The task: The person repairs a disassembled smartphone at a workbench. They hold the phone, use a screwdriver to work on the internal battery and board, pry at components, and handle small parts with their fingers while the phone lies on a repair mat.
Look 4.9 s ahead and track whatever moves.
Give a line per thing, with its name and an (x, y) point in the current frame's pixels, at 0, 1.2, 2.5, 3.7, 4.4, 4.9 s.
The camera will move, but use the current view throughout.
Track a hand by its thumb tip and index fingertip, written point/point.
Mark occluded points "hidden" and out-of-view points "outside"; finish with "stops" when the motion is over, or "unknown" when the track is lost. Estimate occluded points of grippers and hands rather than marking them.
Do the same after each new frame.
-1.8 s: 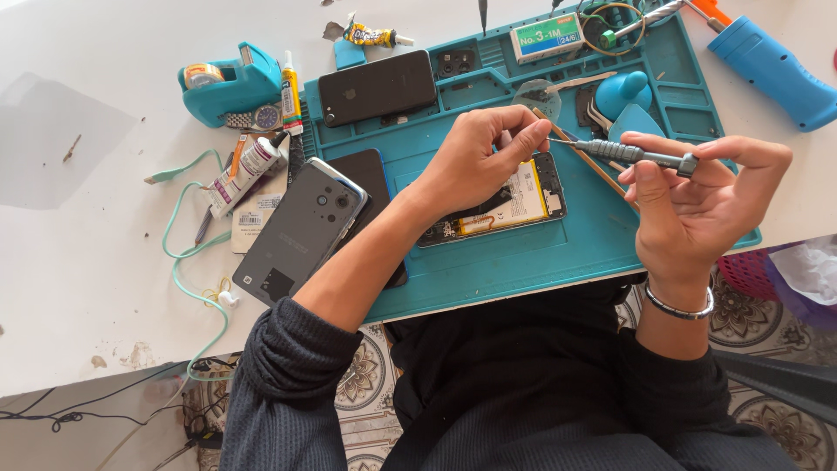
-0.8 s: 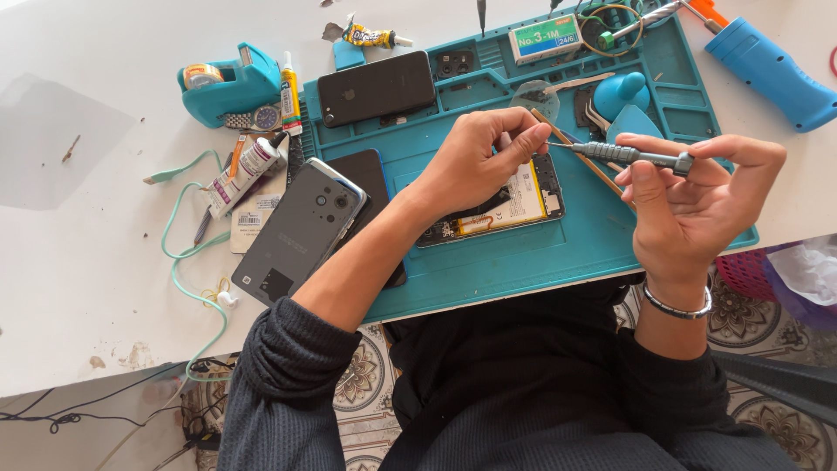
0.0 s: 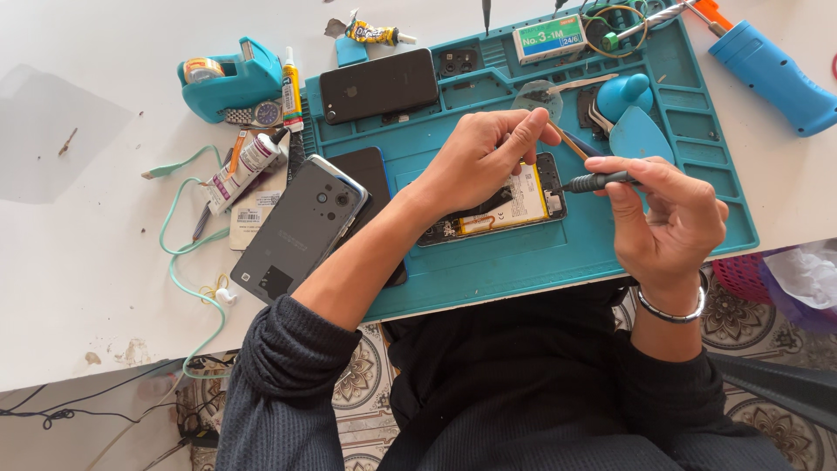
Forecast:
gray metal precision screwdriver: (599, 181) (584, 181) (565, 180) (559, 176) (563, 176) (557, 174)
left hand: (542, 116)/(557, 141) (522, 101)/(506, 122) (509, 138)/(520, 107) (505, 136)/(505, 131) (501, 101)/(491, 104) (512, 111)/(504, 112)
right hand: (609, 181)/(641, 161) (578, 190)/(605, 164) (551, 190)/(586, 160) (549, 199)/(585, 157) (543, 191)/(590, 152) (554, 194)/(583, 153)

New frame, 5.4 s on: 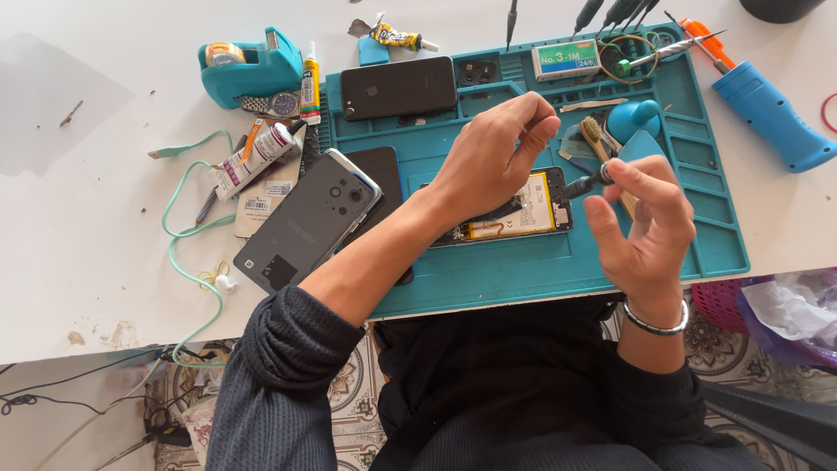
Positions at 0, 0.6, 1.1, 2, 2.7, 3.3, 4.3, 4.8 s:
gray metal precision screwdriver: (586, 183) (590, 180) (599, 185) (637, 174) (620, 167) (614, 168) (604, 167) (596, 164)
left hand: (557, 122)/(542, 127) (563, 128)/(545, 133) (565, 136)/(552, 140) (569, 147)/(557, 159) (563, 137)/(567, 138) (566, 140)/(566, 144) (567, 140)/(566, 142) (568, 137)/(569, 136)
right hand: (584, 199)/(617, 165) (578, 206)/(622, 165) (582, 199)/(633, 177) (625, 178)/(700, 189) (609, 176)/(665, 167) (602, 177)/(652, 170) (600, 174)/(643, 164) (592, 172)/(625, 155)

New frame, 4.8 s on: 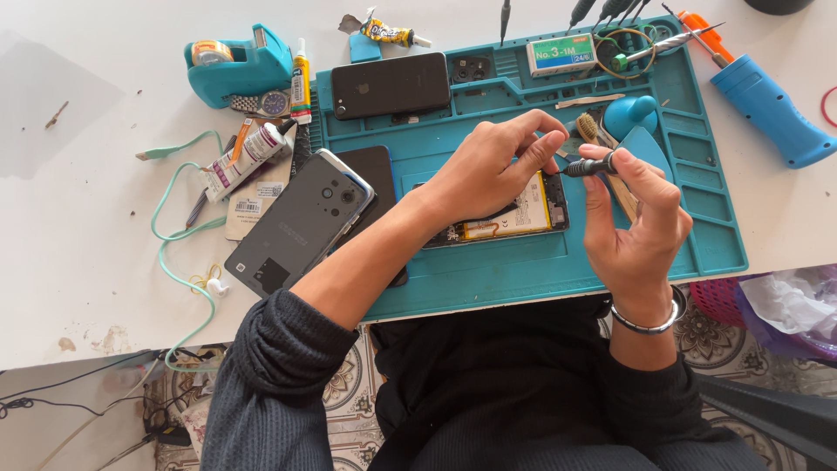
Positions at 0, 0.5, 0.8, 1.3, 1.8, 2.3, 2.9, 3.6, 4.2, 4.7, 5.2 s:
gray metal precision screwdriver: (591, 166) (589, 165) (587, 165) (579, 149) (577, 150) (578, 152) (580, 154) (550, 166) (544, 171) (603, 163) (630, 162)
left hand: (562, 138)/(564, 136) (561, 139)/(563, 138) (561, 139)/(562, 140) (559, 138)/(560, 140) (552, 136)/(554, 135) (527, 116)/(531, 119) (531, 155)/(541, 138) (510, 144)/(510, 138) (515, 146)/(511, 139) (527, 125)/(516, 120) (546, 130)/(531, 135)
right hand: (587, 174)/(621, 157) (586, 173)/(620, 156) (584, 173)/(617, 156) (575, 161)/(602, 135) (575, 159)/(602, 131) (566, 173)/(604, 134) (574, 176)/(606, 134) (549, 184)/(576, 155) (545, 187)/(571, 161) (609, 174)/(669, 169) (633, 169)/(707, 171)

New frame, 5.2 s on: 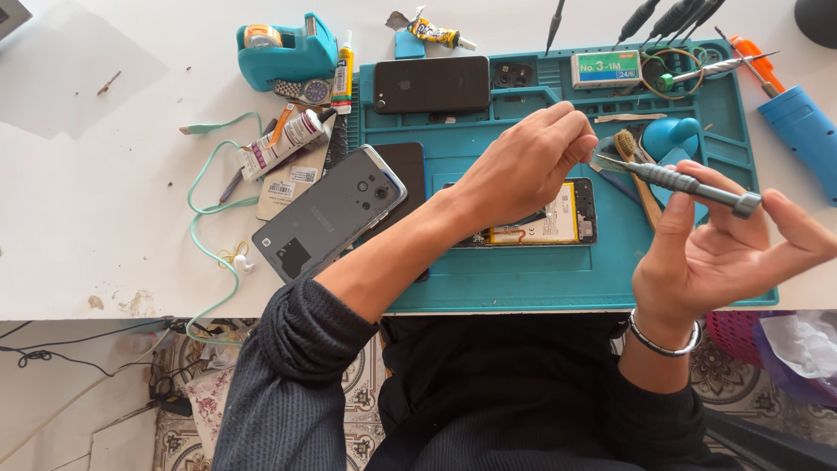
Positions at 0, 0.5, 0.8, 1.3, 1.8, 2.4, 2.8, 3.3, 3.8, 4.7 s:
gray metal precision screwdriver: (677, 181) (671, 180) (669, 180) (666, 178) (543, 242) (484, 239) (481, 240) (473, 237) (474, 244) (477, 242)
left hand: (594, 141)/(578, 145) (597, 145)/(580, 150) (597, 146)/(580, 154) (597, 149)/(584, 153) (545, 106)/(571, 120) (517, 101)/(556, 115) (517, 103)/(558, 116) (521, 107)/(558, 121) (525, 107)/(561, 128) (538, 108)/(568, 132)
right hand: (680, 188)/(758, 197) (670, 190)/(747, 195) (669, 190)/(746, 195) (666, 195)/(742, 205) (548, 251)/(590, 237) (487, 246)/(503, 227) (483, 245)/(499, 224) (474, 249)/(486, 223) (472, 253)/(481, 233) (474, 260)/(483, 237)

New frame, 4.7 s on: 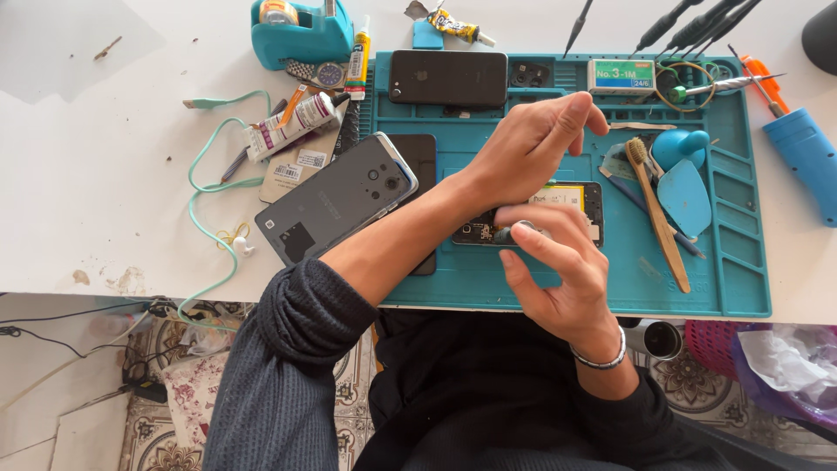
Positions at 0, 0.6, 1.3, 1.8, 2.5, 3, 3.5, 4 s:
gray metal precision screwdriver: (509, 234) (512, 238) (505, 239) (678, 204) (709, 196) (729, 201) (716, 197) (711, 196)
left hand: (580, 102)/(600, 132) (591, 154)/(599, 130) (590, 142)/(580, 132) (596, 146)/(584, 143) (601, 163)/(589, 155) (626, 167)/(614, 158) (637, 160)/(617, 173) (640, 159)/(615, 175)
right hand: (501, 252)/(519, 229) (508, 250)/(527, 228) (496, 252)/(520, 225) (653, 211)/(731, 196) (685, 208)/(774, 193) (715, 214)/(813, 209) (716, 202)/(793, 224) (709, 206)/(783, 226)

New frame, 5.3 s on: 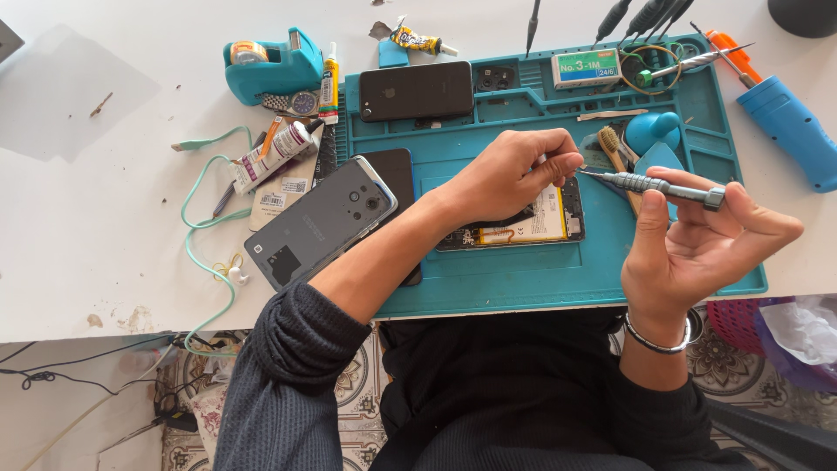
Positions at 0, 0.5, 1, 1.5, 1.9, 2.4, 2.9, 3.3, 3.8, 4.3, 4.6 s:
gray metal precision screwdriver: (651, 184) (646, 184) (636, 187) (418, 264) (412, 261) (410, 259) (403, 263) (402, 262) (402, 261) (406, 260) (415, 258)
left hand: (581, 161)/(570, 170) (580, 161)/(569, 169) (567, 150)/(566, 168) (493, 105)/(537, 152) (488, 114)/(533, 158) (493, 115)/(534, 159) (494, 115)/(534, 160) (494, 116)/(534, 160) (495, 119)/(533, 163) (504, 123)/(530, 158) (529, 166)/(528, 150)
right hand: (652, 191)/(722, 205) (646, 189)/(714, 203) (635, 195)/(704, 201) (425, 267)/(435, 250) (417, 264)/(422, 245) (418, 263)/(420, 243) (408, 267)/(408, 248) (402, 271)/(405, 247) (407, 275)/(407, 248) (406, 278)/(407, 242) (415, 273)/(417, 240)

